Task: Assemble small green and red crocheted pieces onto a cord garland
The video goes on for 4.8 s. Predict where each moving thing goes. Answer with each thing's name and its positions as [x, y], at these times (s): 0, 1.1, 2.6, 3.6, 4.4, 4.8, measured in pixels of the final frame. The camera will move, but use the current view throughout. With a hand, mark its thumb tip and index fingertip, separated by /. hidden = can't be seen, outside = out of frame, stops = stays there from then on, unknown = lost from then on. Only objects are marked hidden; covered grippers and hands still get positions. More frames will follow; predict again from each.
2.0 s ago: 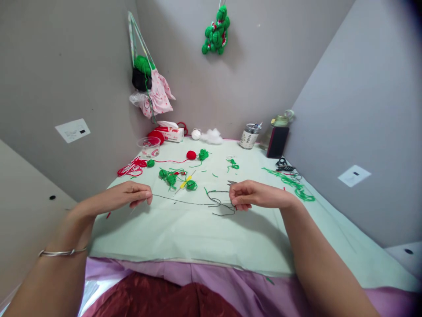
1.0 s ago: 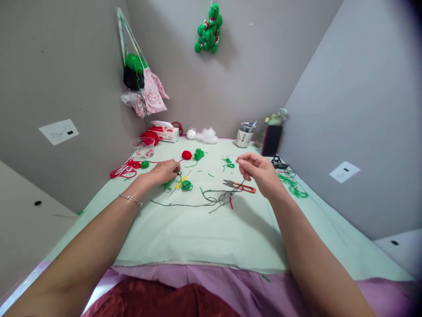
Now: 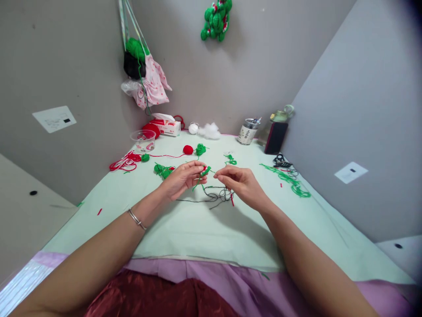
small green and red crocheted piece: [205, 171] [192, 173] stops
small green and red crocheted piece: hidden hidden [204, 171] [209, 175] [210, 178] [208, 175]
left hand: [206, 168]/[205, 168] [175, 170]/[174, 170] [206, 168]/[206, 170] [209, 173]/[210, 174] stops
right hand: [217, 176]/[214, 181] [265, 146]/[262, 146] [215, 180]/[211, 183] [216, 178]/[213, 181] [215, 179]/[214, 182] [217, 179]/[210, 178]

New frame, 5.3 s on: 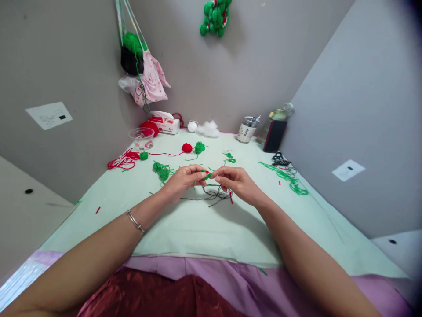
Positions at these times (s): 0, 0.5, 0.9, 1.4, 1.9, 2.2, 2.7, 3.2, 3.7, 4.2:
black yarn threaded on a needle: [216, 192] [216, 196] [217, 193] [219, 189] [226, 178] [240, 175] [232, 176] [240, 172] [244, 171] [250, 172]
small green and red crocheted piece: [207, 176] [209, 180] [209, 184] stops
left hand: [210, 174]/[208, 175] [211, 177]/[209, 179] [214, 188]/[213, 188] [210, 181]/[207, 183] [210, 179]/[206, 181] [210, 180]/[206, 182] stops
right hand: [215, 179]/[211, 180] [212, 177]/[213, 176] [220, 167]/[220, 172] [275, 143]/[283, 148] [244, 156]/[244, 159] [268, 148]/[270, 151] [236, 158]/[237, 161] [276, 148]/[276, 148] [287, 148]/[286, 147] [299, 148]/[298, 147]

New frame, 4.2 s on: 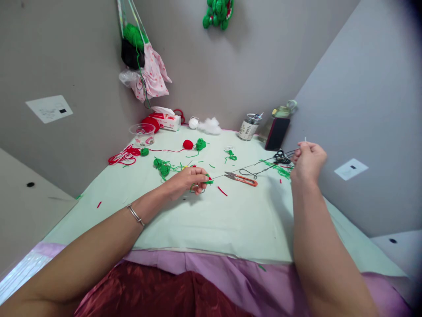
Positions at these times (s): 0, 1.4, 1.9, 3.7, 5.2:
black yarn threaded on a needle: [251, 169] [219, 179] [233, 175] [229, 171] [237, 167]
small green and red crocheted piece: [209, 180] [204, 171] [207, 175] [207, 173] [209, 172]
left hand: [211, 179]/[206, 181] [208, 171]/[202, 171] [207, 178]/[207, 177] [212, 176]/[207, 173] [212, 174]/[209, 171]
right hand: [302, 146]/[301, 145] [217, 178]/[210, 180] [214, 178]/[213, 183] [295, 138]/[299, 151] [264, 163]/[261, 166]

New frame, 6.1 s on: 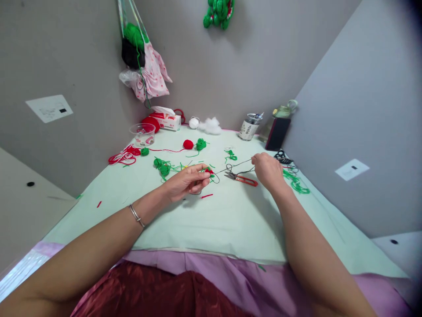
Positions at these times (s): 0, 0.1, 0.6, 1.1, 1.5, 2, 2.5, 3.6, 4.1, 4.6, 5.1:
black yarn threaded on a needle: [232, 168] [233, 168] [222, 183] [224, 183] [221, 184] [213, 186] [211, 185] [217, 183] [217, 184] [214, 187] [214, 187]
small green and red crocheted piece: [209, 173] [208, 173] [209, 173] [209, 172] [210, 174] [203, 165] [202, 165] [203, 167] [205, 167] [207, 170] [209, 170]
left hand: [211, 175]/[208, 176] [211, 174]/[208, 175] [213, 175]/[209, 175] [212, 175]/[210, 174] [212, 173]/[211, 173] [201, 166]/[202, 165] [199, 166]/[201, 166] [204, 170]/[204, 170] [207, 170]/[207, 170] stops
right hand: [255, 160]/[253, 164] [262, 161]/[260, 164] [217, 180]/[215, 191] [225, 167]/[220, 173] [226, 166]/[219, 168] [219, 170]/[216, 172] [217, 173]/[213, 177] [224, 173]/[218, 177] [225, 172]/[221, 179] [226, 173]/[221, 179] [222, 172]/[218, 176]

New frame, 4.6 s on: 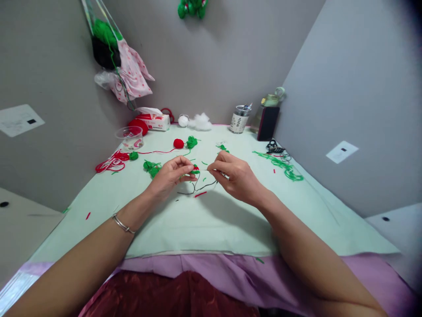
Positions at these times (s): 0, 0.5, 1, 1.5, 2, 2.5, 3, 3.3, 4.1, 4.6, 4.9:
black yarn threaded on a needle: [203, 186] [203, 185] [204, 184] [204, 184] [200, 186] [198, 189] [223, 156] [202, 181] [251, 140] [204, 183] [201, 184]
small green and red crocheted piece: [195, 169] [197, 169] [199, 171] [200, 173] [200, 173] [200, 176] [185, 162] [191, 167] [168, 155] [188, 161] [192, 164]
left hand: [196, 166]/[192, 167] [195, 168]/[193, 168] [197, 171]/[196, 170] [198, 172]/[198, 172] [200, 172]/[196, 171] [202, 176]/[196, 176] [185, 163]/[179, 163] [193, 168]/[187, 168] [168, 158]/[164, 156] [187, 161]/[182, 161] [192, 165]/[187, 165]
right hand: [214, 169]/[210, 176] [210, 169]/[207, 173] [207, 170]/[204, 172] [210, 173]/[202, 172] [206, 171]/[200, 172] [201, 175]/[198, 180] [323, 116]/[329, 128] [207, 162]/[206, 160] [333, 123]/[329, 136] [220, 162]/[210, 148] [209, 166]/[203, 169]

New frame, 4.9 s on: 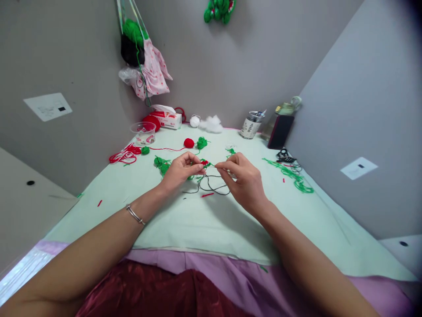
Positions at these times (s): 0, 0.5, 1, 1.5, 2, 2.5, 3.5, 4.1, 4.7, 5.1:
black yarn threaded on a needle: [212, 184] [211, 185] [212, 184] [214, 185] [214, 184] [213, 186] [219, 180] [233, 158] [215, 177] [223, 172]
small green and red crocheted piece: [205, 164] [206, 165] [207, 164] [212, 168] [212, 166] [208, 166] [201, 169] [200, 166] [203, 168] [199, 166]
left hand: [205, 165]/[199, 164] [206, 166]/[200, 166] [206, 170]/[204, 173] [206, 173]/[214, 171] [200, 160]/[198, 161] [212, 168]/[206, 171] [206, 167]/[198, 169] [204, 166]/[196, 168] [207, 168]/[198, 171] [202, 166]/[194, 166]
right hand: [223, 168]/[216, 170] [221, 171]/[214, 175] [214, 173]/[213, 176] [216, 168]/[217, 177] [216, 167]/[212, 169] [215, 170]/[212, 167] [285, 135]/[278, 149] [266, 140]/[268, 145] [213, 167]/[207, 176] [234, 168]/[229, 181]

